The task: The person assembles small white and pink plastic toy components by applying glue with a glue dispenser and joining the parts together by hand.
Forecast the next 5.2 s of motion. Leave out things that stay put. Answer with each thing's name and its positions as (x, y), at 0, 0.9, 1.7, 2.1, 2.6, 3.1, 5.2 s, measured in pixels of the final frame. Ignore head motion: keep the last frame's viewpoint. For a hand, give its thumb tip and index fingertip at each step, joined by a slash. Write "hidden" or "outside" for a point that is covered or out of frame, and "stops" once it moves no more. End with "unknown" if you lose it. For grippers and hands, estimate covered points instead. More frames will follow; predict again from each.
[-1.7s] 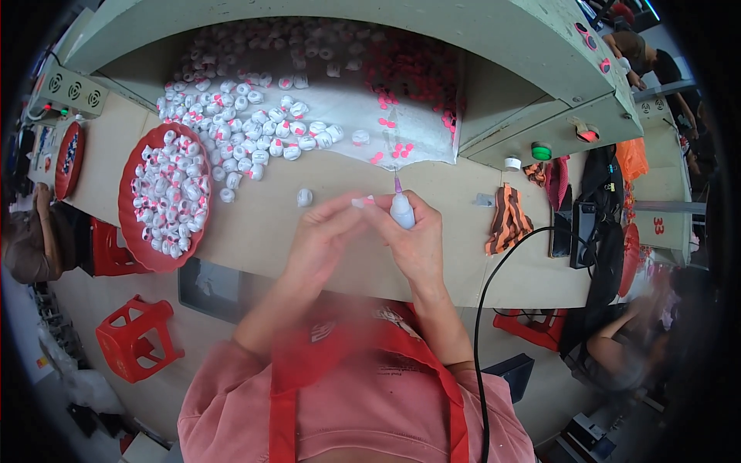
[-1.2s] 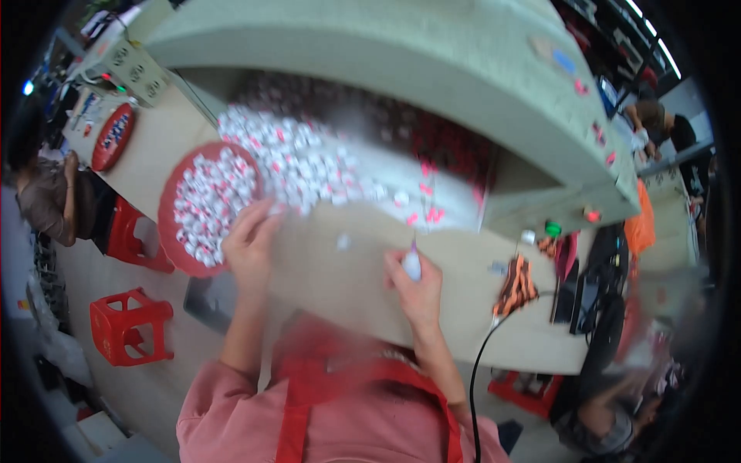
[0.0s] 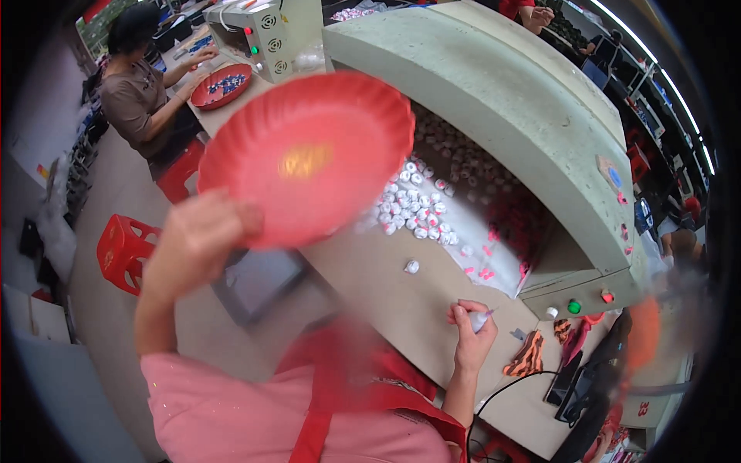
white glue bottle with purple nozzle: (478, 321) (500, 392) (564, 401) (592, 380) (603, 383) (598, 404) (586, 449)
red scalloped plate with gold emblem: (307, 160) (431, 332) (485, 379) (510, 385) (510, 385) (510, 385) (583, 410)
red plate of white toy heads: hidden (290, 182) (306, 193) stops
black mesh bag with clips: (607, 358) (607, 358) (607, 358) (607, 358) (609, 355) (608, 361) (600, 401)
black box device with cable: (574, 397) (574, 397) (574, 397) (574, 397) (574, 397) (575, 397) (563, 424)
left hand: (240, 232)/(250, 223) (249, 206)/(251, 203) (452, 353)/(463, 331) (501, 368)/(524, 337) (572, 387)/(603, 349) (588, 380)/(582, 369) (560, 390)/(550, 385)
right hand: (462, 306)/(462, 302) (493, 389)/(492, 376) (559, 396)/(565, 393) (589, 380)/(598, 375) (601, 383)/(607, 381) (601, 395)/(603, 394) (581, 443)/(588, 438)

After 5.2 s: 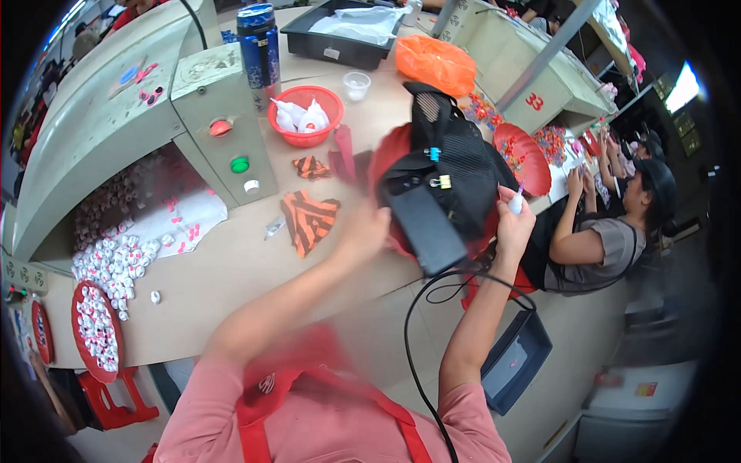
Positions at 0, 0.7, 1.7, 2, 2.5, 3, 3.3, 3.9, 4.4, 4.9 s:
white glue bottle with purple nozzle: (515, 203) (506, 220) (301, 343) (383, 193) (379, 218) (343, 231) (221, 280) (296, 221) (164, 327) (564, 238)
red scalloped plate with gold emblem: (438, 191) (428, 170) (425, 173) (425, 173) (409, 180) stops
black mesh bag with clips: (449, 162) (430, 145) (436, 154) (436, 154) (419, 160) stops
black box device with cable: (427, 229) (435, 189) (429, 194) (429, 194) (418, 211) (409, 208) stops
white and pink toy head: (155, 296) (155, 296) (174, 297) (195, 314) (222, 303) (200, 304) (182, 304) (187, 290) (170, 293) (186, 293)
left hand: (383, 209)/(375, 214) (273, 288)/(273, 276) (173, 304)/(172, 288) (194, 321)/(194, 302) (222, 310)/(223, 291) (201, 310)/(199, 293) (183, 310)/(179, 293) (187, 302)/(182, 283) (172, 303)/(163, 288) (187, 302)/(180, 285)
right hand: (499, 206)/(500, 193) (491, 204)/(498, 193) (290, 349)/(287, 344) (382, 205)/(385, 193) (380, 220)/(380, 205) (317, 228)/(329, 214) (217, 291)/(221, 264) (305, 238)/(292, 226) (166, 344)/(163, 319) (571, 264)/(571, 235)

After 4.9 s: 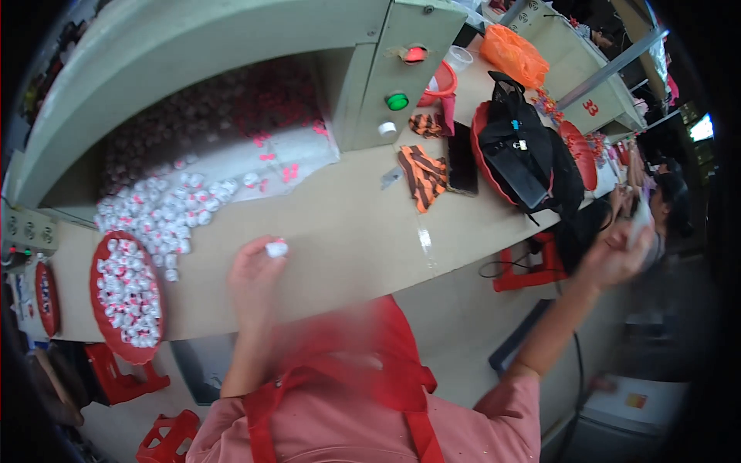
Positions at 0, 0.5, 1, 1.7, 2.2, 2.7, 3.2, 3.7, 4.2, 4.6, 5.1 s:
white glue bottle with purple nozzle: (640, 220) (601, 323) (327, 276) (324, 273) (335, 274) (340, 271) (318, 266) (300, 272) (320, 222) (331, 195) (339, 219)
white and pink toy head: (277, 248) (294, 256) (258, 237) (268, 239) (272, 241) (274, 242) (253, 240) (245, 243) (236, 249) (255, 244) (272, 244)
left hand: (280, 259)/(270, 238) (294, 268)/(283, 246) (264, 252)/(247, 230) (275, 253)/(262, 231) (276, 257)/(265, 231) (277, 259)/(265, 231) (254, 253)/(246, 231) (245, 256)/(239, 233) (242, 262)/(231, 240) (257, 255)/(246, 235) (276, 257)/(265, 236)
right hand: (646, 238)/(643, 219) (607, 324)/(597, 319) (312, 278)/(312, 251) (307, 274)/(306, 254) (317, 273)/(316, 255) (322, 270)/(321, 252) (299, 266)/(305, 247) (284, 268)/(285, 250) (282, 190)/(290, 181) (307, 206)/(310, 201) (313, 233)/(316, 229)

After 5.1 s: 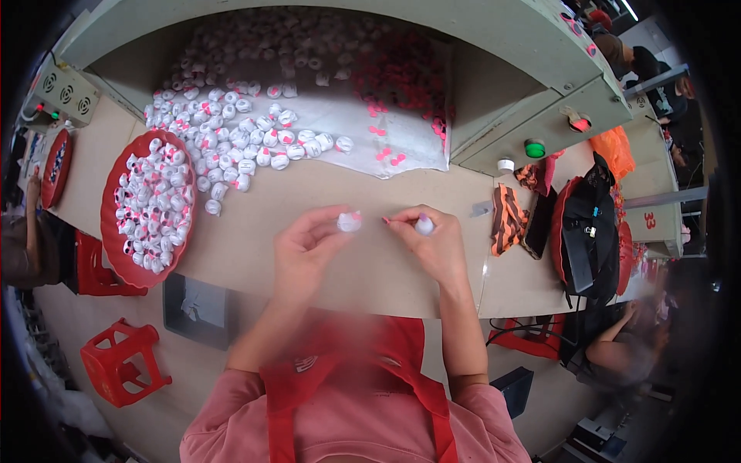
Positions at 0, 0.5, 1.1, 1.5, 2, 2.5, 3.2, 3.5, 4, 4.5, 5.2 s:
white glue bottle with purple nozzle: (425, 225) (402, 233) (401, 235) (367, 228) (392, 231) (425, 239) (430, 277) (420, 279) (423, 271) (427, 264) (419, 200)
white and pink toy head: (348, 221) (349, 227) (354, 226) (313, 220) hidden hidden hidden hidden hidden hidden hidden
white and pink toy head: (344, 144) (344, 144) (344, 144) (344, 144) (343, 166) (341, 191) (360, 214) (354, 215) (359, 214) (357, 211) (345, 210)
tiny pink toy sunglasses: (387, 220) (359, 227) (361, 226) (320, 220) hidden hidden hidden hidden hidden hidden hidden
tiny pink toy sunglasses: hidden hidden hidden hidden hidden (397, 157) (397, 157) (397, 157) (397, 157) (397, 157) (384, 188)
left hand: (347, 237)/(343, 209) (344, 244)/(344, 216) (348, 239)/(349, 214) (305, 232)/(305, 209) (329, 156)/(345, 132) (325, 188)/(339, 172) (358, 228)/(355, 195) (351, 230)/(349, 200) (359, 233)/(356, 197) (355, 229)/(351, 193) (344, 223)/(341, 194)
right hand: (393, 227)/(396, 223) (363, 235)/(369, 229) (365, 234)/(368, 225) (325, 229)/(328, 222) (367, 232)/(369, 213) (409, 241)/(423, 215) (404, 267)/(423, 248) (396, 268)/(409, 252) unknown

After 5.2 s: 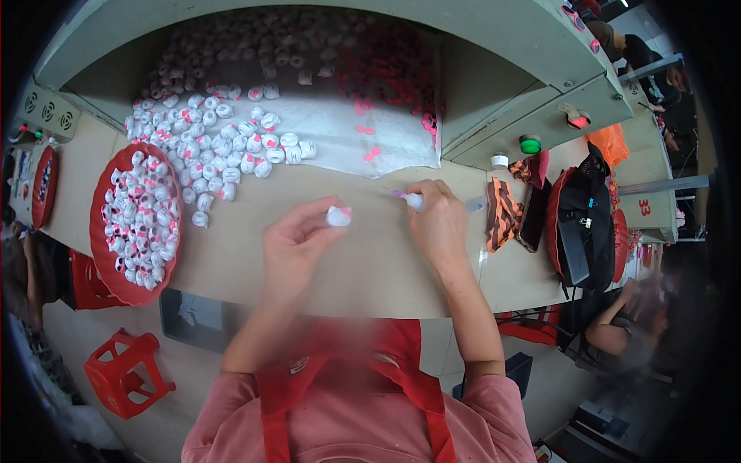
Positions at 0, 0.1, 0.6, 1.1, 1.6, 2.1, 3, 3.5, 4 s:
white glue bottle with purple nozzle: (413, 200) (424, 200) (412, 240) (412, 235) (377, 228) (363, 224) (421, 284) (425, 278) (414, 280)
white and pink toy head: (338, 215) (356, 217) (357, 224) (358, 222) (319, 218) hidden hidden hidden hidden
white and pink toy head: (308, 149) (308, 149) (308, 149) (308, 149) (308, 149) (308, 149) (335, 227) (341, 224) (333, 220)
tiny pink toy sunglasses: (377, 192) (375, 198) (363, 230) (365, 223) (327, 218) hidden hidden hidden hidden
left hand: (338, 229)/(333, 199) (352, 231)/(347, 199) (353, 238)/(354, 211) (353, 239)/(353, 211) (316, 232)/(316, 208) (273, 164)/(278, 138) (329, 241)/(329, 206) (345, 239)/(334, 211) (335, 236)/(331, 207)
right hand: (415, 201)/(418, 192) (423, 200)/(424, 186) (370, 239)/(374, 230) (368, 233)/(372, 220) (336, 229)/(336, 220) (327, 230)/(327, 209) (395, 271)/(415, 247) (395, 268)/(411, 248) (383, 269)/(394, 251)

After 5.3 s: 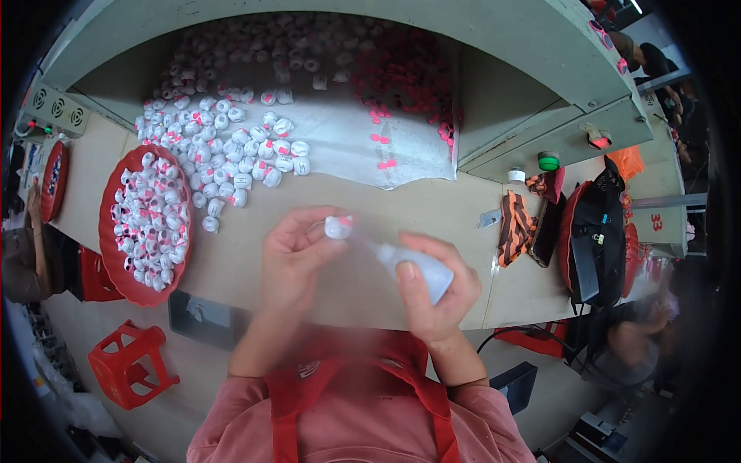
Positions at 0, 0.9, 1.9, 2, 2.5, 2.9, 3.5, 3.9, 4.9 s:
white glue bottle with purple nozzle: (421, 272) (423, 259) (397, 241) (387, 218) (406, 165) (387, 242) (372, 233) (397, 249) (412, 300)
white and pink toy head: (338, 227) (367, 233) (346, 235) (328, 225) (321, 216) (336, 229) hidden hidden hidden
white and pink toy head: hidden hidden hidden hidden hidden hidden hidden (295, 202) (340, 239)
tiny pink toy sunglasses: (387, 164) (381, 249) (352, 237) (333, 227) (322, 221) (339, 232) hidden hidden hidden
left hand: (340, 247)/(332, 210) (365, 249)/(360, 220) (339, 244)/(340, 221) (322, 234)/(325, 212) (308, 220)/(318, 202) (326, 235)/(331, 214) (261, 190)/(253, 171) (294, 214)/(293, 192) (340, 254)/(332, 225)
right hand: (401, 265)/(412, 246) (393, 251)/(392, 244) (360, 243)/(365, 235) (361, 215)/(364, 203) (406, 156)/(399, 137) (347, 233)/(346, 218) (351, 243)/(355, 215) (379, 265)/(389, 228) (386, 288)/(403, 270)

